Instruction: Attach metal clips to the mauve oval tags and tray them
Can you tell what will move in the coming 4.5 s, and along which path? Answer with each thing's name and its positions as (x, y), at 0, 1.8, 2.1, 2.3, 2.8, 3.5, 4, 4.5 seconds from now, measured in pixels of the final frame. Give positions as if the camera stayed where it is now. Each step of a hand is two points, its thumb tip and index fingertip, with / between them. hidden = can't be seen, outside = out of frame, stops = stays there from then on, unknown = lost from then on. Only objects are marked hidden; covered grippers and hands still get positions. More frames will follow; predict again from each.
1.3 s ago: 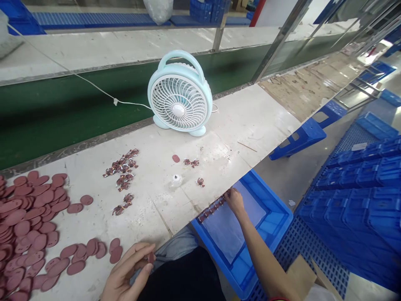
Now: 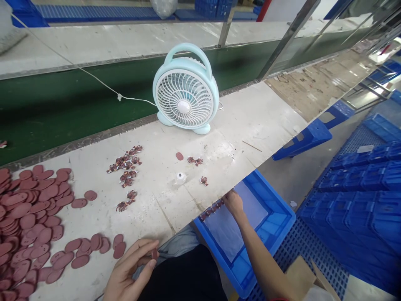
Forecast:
clear plastic glue bottle: (180, 178) hidden hidden hidden hidden hidden (174, 195) (147, 231)
mauve oval tag: (155, 254) hidden hidden hidden hidden (100, 267) (110, 260) (113, 254)
bunch of metal claw clips: (3, 144) hidden (70, 146) (111, 171) stops
right hand: (222, 195)/(224, 193) (72, 134)/(76, 127) (98, 142)/(103, 136) (90, 142)/(91, 133) (112, 176)/(109, 169) (166, 204)/(159, 203) (163, 185)/(151, 193) (130, 229)/(127, 234)

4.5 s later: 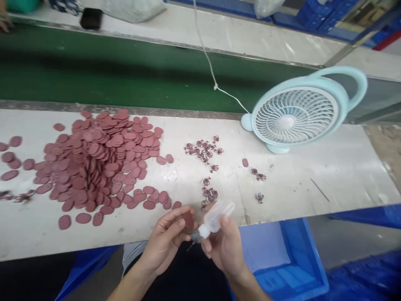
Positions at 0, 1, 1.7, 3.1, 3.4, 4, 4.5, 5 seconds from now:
clear plastic glue bottle: (216, 217) (242, 245) (239, 245) (251, 189) stops
mauve oval tag: (187, 220) (198, 235) (196, 236) (183, 220) (182, 220) (188, 225) (197, 227) (196, 225)
small metal claw clip: hidden (209, 200) (209, 200) (208, 200) (213, 207) (215, 233) (200, 225) (201, 226)
left hand: (187, 219)/(189, 208) (193, 240)/(201, 224) (192, 239)/(200, 224) (179, 222)/(180, 214) (179, 222)/(180, 213) (186, 228)/(188, 219) (195, 233)/(192, 230) (193, 232)/(195, 230)
right hand: (224, 213)/(207, 212) (229, 243)/(232, 226) (223, 245)/(228, 226) (220, 213)/(213, 204) (220, 211)/(213, 203) (220, 234)/(213, 226) (202, 232)/(199, 221) (201, 235)/(201, 226)

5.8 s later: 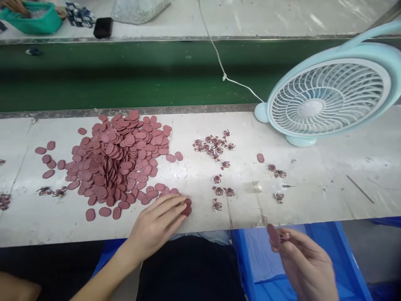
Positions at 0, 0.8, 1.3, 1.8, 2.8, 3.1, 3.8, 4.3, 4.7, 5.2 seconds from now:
clear plastic glue bottle: (266, 186) (266, 186) (266, 186) (266, 186) (263, 246) hidden hidden hidden (287, 186) (287, 186)
mauve oval tag: (186, 211) (185, 215) (185, 217) (203, 226) (213, 232) (213, 231) (214, 231) (203, 224) (203, 223) (211, 230)
small metal claw clip: (229, 192) (229, 192) (229, 192) (229, 192) (229, 192) (229, 192) (229, 192) (229, 192) (229, 190) (219, 227)
left hand: (183, 218)/(192, 208) (188, 224)/(203, 219) (181, 217)/(186, 210) (200, 225)/(204, 214) (209, 235)/(215, 220) (209, 235)/(215, 220) (210, 235)/(215, 220) (199, 226)/(205, 215) (199, 223)/(205, 213) (207, 236)/(209, 221)
right hand: (281, 240)/(283, 230) (284, 225)/(286, 224) (283, 221)/(285, 221) (300, 212)/(269, 205) (247, 245)/(248, 227) unknown

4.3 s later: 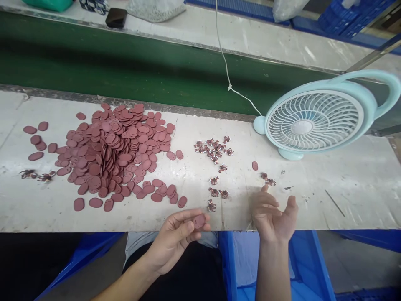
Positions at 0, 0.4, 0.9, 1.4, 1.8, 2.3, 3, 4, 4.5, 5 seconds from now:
clear plastic glue bottle: hidden (275, 194) (275, 194) (275, 194) (275, 194) (275, 194) (275, 194) (275, 194) (282, 200) (250, 219)
mauve oval tag: (199, 222) (198, 221) (206, 228) (206, 226) (207, 224) (276, 237) hidden hidden hidden hidden
mauve oval tag: (182, 201) (182, 201) (182, 201) (182, 201) (182, 201) (184, 209) (188, 224) (194, 225) (201, 227) (200, 223)
small metal claw clip: (224, 195) (223, 193) (214, 226) (212, 225) (212, 221) (284, 242) hidden hidden hidden hidden
left hand: (195, 223)/(201, 213) (196, 220)/(201, 211) (203, 233)/(205, 219) (205, 231)/(202, 236) (206, 228)/(204, 234) (176, 217)/(191, 207) (181, 227)/(191, 229) (191, 220)/(199, 213) (196, 229)/(201, 219) (199, 222)/(203, 213)
right hand: (288, 196)/(271, 185) (226, 195)/(222, 190) (214, 232)/(215, 229) (211, 233)/(208, 225) (211, 229)/(209, 221) (286, 239)/(283, 234) (271, 230)/(273, 229) (292, 221)/(264, 207) (296, 200)/(277, 190) (254, 220)/(238, 207)

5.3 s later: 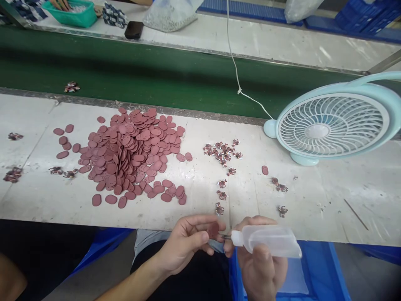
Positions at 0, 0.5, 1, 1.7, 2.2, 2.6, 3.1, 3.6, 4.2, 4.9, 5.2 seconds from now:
clear plastic glue bottle: (268, 240) (260, 247) (260, 250) (269, 248) (263, 198) stops
mauve oval tag: (213, 230) (212, 230) (212, 230) (211, 230) (196, 217) (198, 219) (211, 228) (208, 226) (269, 250) hidden hidden
small metal claw clip: (220, 210) (220, 210) (220, 210) (220, 210) (220, 210) (220, 208) (217, 227) (214, 223) hidden hidden hidden
left hand: (210, 235)/(217, 219) (210, 232)/(220, 222) (210, 232)/(219, 222) (208, 231)/(217, 221) (192, 220)/(196, 209) (195, 221)/(200, 211) (207, 233)/(207, 224) (207, 231)/(206, 234) (189, 214)/(196, 208) unknown
right hand: (259, 240)/(253, 223) (243, 237)/(249, 224) (239, 240)/(246, 227) (256, 243)/(255, 228) (286, 208)/(267, 196) (218, 210)/(220, 211) (215, 231)/(212, 227) (214, 229)/(211, 225) (279, 248)/(273, 243) (302, 239)/(302, 238) (292, 231)/(295, 231)

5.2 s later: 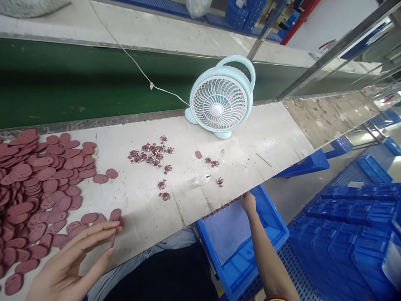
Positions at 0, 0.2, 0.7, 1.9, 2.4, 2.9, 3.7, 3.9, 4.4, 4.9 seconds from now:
clear plastic glue bottle: (202, 180) (202, 180) (202, 180) hidden hidden hidden (192, 181) stops
mauve oval tag: (114, 238) (118, 241) (117, 248) (150, 237) (150, 237) (149, 237) (134, 233) (133, 235) (142, 237) (138, 239)
small metal claw clip: (165, 196) (165, 196) (165, 196) (165, 196) (165, 196) (165, 196) (166, 196) (167, 199) (152, 233) (151, 230)
left hand: (112, 251)/(113, 232) (117, 253)/(117, 237) (111, 252)/(115, 238) (146, 241)/(154, 223) (145, 242)/(154, 224) (144, 239)/(152, 223) (128, 236)/(137, 221) (129, 237)/(137, 222) (138, 245)/(140, 232) (137, 243)/(137, 247)
right hand: (239, 190)/(242, 189) (239, 190)/(241, 189) (257, 193)/(244, 197) unknown

